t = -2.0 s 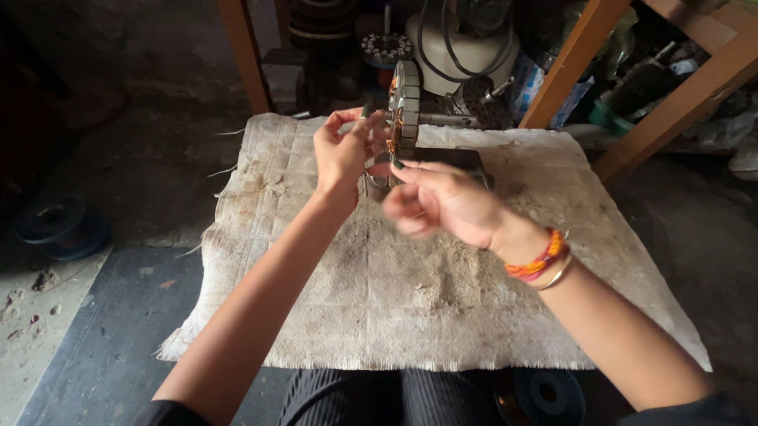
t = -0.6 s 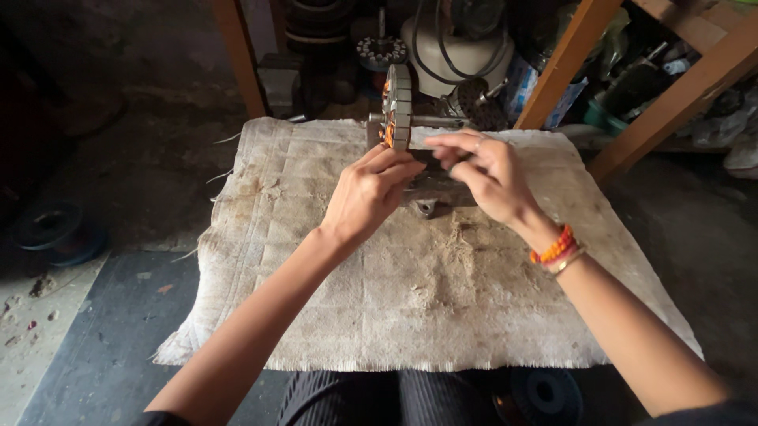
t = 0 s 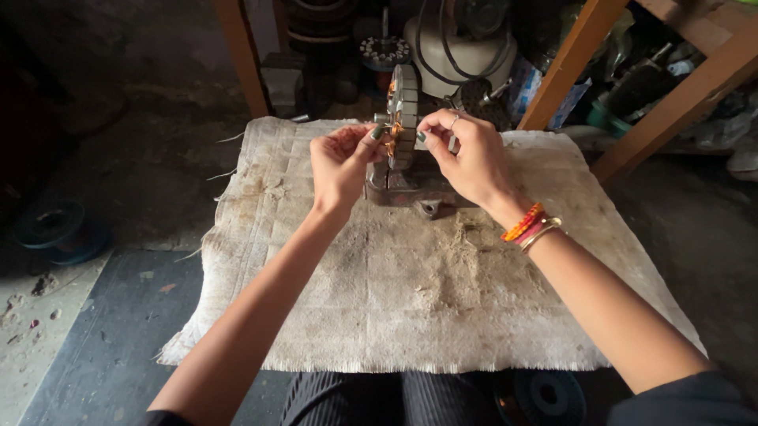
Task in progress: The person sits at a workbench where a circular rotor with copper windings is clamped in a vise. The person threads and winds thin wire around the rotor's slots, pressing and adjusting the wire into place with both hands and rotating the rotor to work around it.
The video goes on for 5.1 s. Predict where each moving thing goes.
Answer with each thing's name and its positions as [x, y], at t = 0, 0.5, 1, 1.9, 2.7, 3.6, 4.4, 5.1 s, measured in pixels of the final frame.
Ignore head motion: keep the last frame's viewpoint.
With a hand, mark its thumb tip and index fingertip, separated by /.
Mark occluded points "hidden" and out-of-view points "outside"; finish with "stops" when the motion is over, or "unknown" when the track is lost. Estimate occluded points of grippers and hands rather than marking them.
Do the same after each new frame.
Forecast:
circular rotor with copper windings: [403, 116] [403, 116] [403, 116] [403, 116] [403, 116] [403, 116] [402, 129] [403, 133]
thin copper wire: [400, 129] [400, 127] [408, 110] hidden hidden hidden hidden hidden
left hand: [379, 130]/[384, 127] [363, 125]/[369, 123] [380, 110]/[380, 109] [416, 201]/[406, 191] [411, 209]/[409, 204] [411, 206]/[406, 207] [415, 236]/[405, 239] [417, 242]/[407, 245]
right hand: [428, 137]/[424, 128] [428, 123]/[423, 117] [452, 104]/[437, 104] [420, 221]/[408, 204] [416, 229]/[415, 211] [420, 220]/[419, 206] [381, 175]/[413, 153] [398, 181]/[412, 159]

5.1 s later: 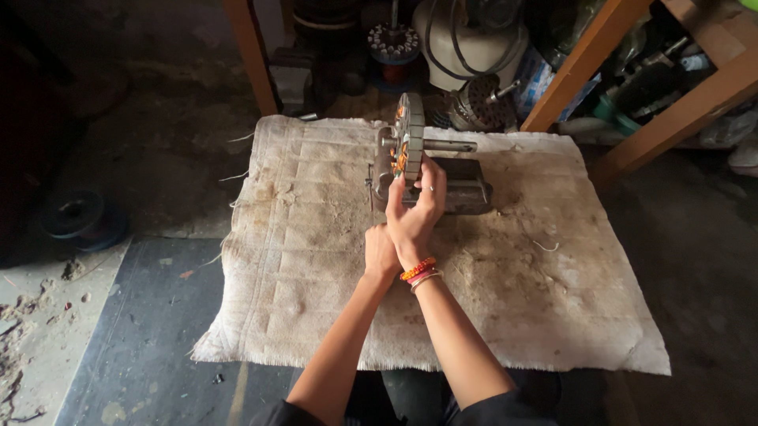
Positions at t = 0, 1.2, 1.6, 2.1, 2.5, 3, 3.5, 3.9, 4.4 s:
left hand: [419, 231]/[409, 233] [386, 221]/[378, 214] [400, 136]/[397, 100] [402, 157]/[379, 137] [400, 160]/[379, 140] [399, 159]/[381, 137] [398, 157]/[379, 137] [396, 156]/[376, 147] [395, 153]/[377, 139]
right hand: [402, 177]/[417, 157] [437, 181]/[447, 148] [435, 142]/[427, 143] [424, 158]/[424, 139] [420, 161]/[423, 139] [417, 163]/[421, 140] [417, 160]/[420, 139] [414, 154]/[418, 144] [418, 149]/[417, 151]

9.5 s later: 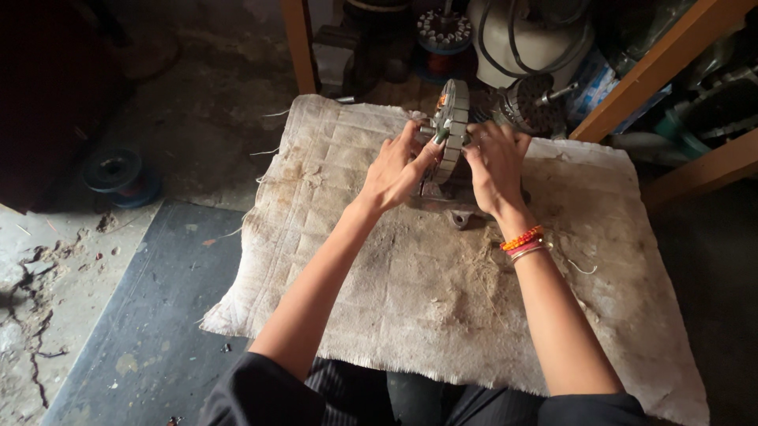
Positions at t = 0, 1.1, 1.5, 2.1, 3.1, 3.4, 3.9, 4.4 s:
left hand: [440, 142]/[419, 122] [439, 149]/[423, 121] [439, 147]/[421, 121] [441, 152]/[423, 123] [437, 149]/[421, 123] [414, 151]/[408, 122] [435, 192]/[417, 162] [473, 193]/[465, 187]
right hand: [464, 144]/[464, 135] [469, 144]/[466, 134] [462, 149]/[466, 136] [466, 146]/[469, 131] [466, 150]/[469, 136] [467, 175]/[489, 142] [462, 190]/[458, 174] [469, 211]/[465, 194]

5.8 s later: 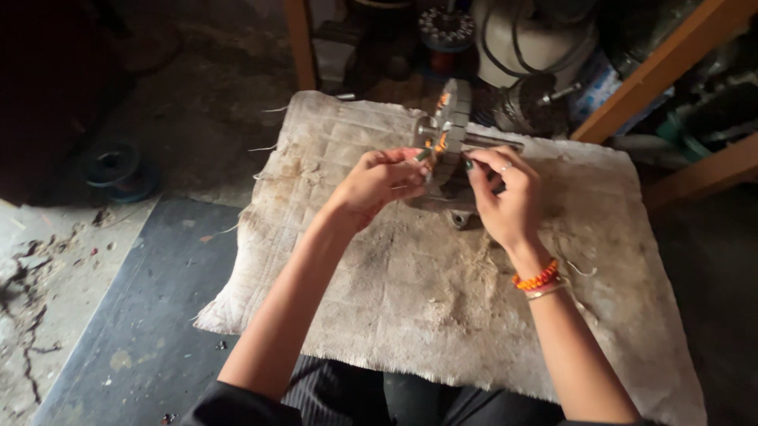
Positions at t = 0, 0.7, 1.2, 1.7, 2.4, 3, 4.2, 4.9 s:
thin copper wire: [444, 151] [418, 163] [427, 156] [455, 138] [454, 150] hidden hidden hidden
left hand: [416, 164]/[423, 156] [387, 139]/[403, 139] [378, 129]/[404, 122] [403, 133]/[420, 118] [413, 159]/[416, 108] [430, 190]/[428, 181] [434, 235]/[433, 229] [424, 233]/[427, 223]
right hand: [474, 163]/[468, 152] [436, 191]/[436, 176] [451, 180]/[439, 168] [502, 144]/[486, 129] [514, 175]/[498, 154] [486, 245]/[469, 221] [442, 227]/[454, 195] [447, 183]/[457, 157]

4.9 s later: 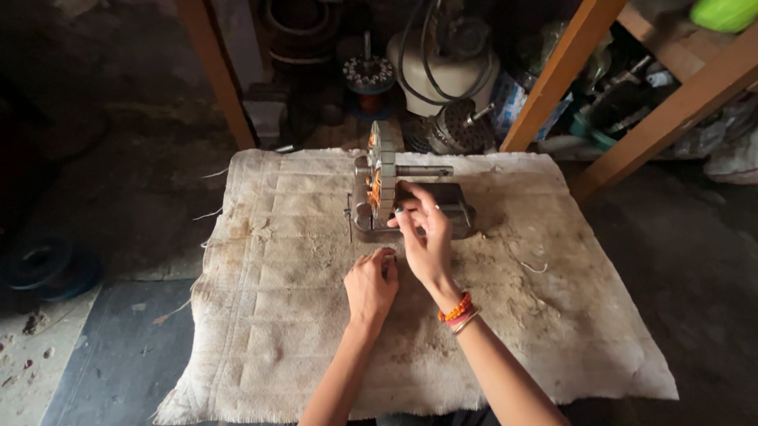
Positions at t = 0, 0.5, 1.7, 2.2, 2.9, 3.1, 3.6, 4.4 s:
thin copper wire: hidden hidden hidden [410, 210] [385, 203] [386, 184] [373, 202] [400, 176]
left hand: [390, 263]/[390, 253] [391, 263]/[391, 254] [391, 266]/[395, 257] [384, 273]/[397, 224] [376, 217]/[390, 217] [363, 199]/[374, 199] [335, 179]/[346, 169] [350, 177]/[361, 165]
right hand: [400, 211]/[403, 186] [404, 215]/[398, 203] [413, 216]/[412, 201] [422, 237]/[408, 229] [406, 216]/[391, 199] [418, 195]/[408, 186] [383, 230]/[377, 228] [464, 180]/[443, 173]

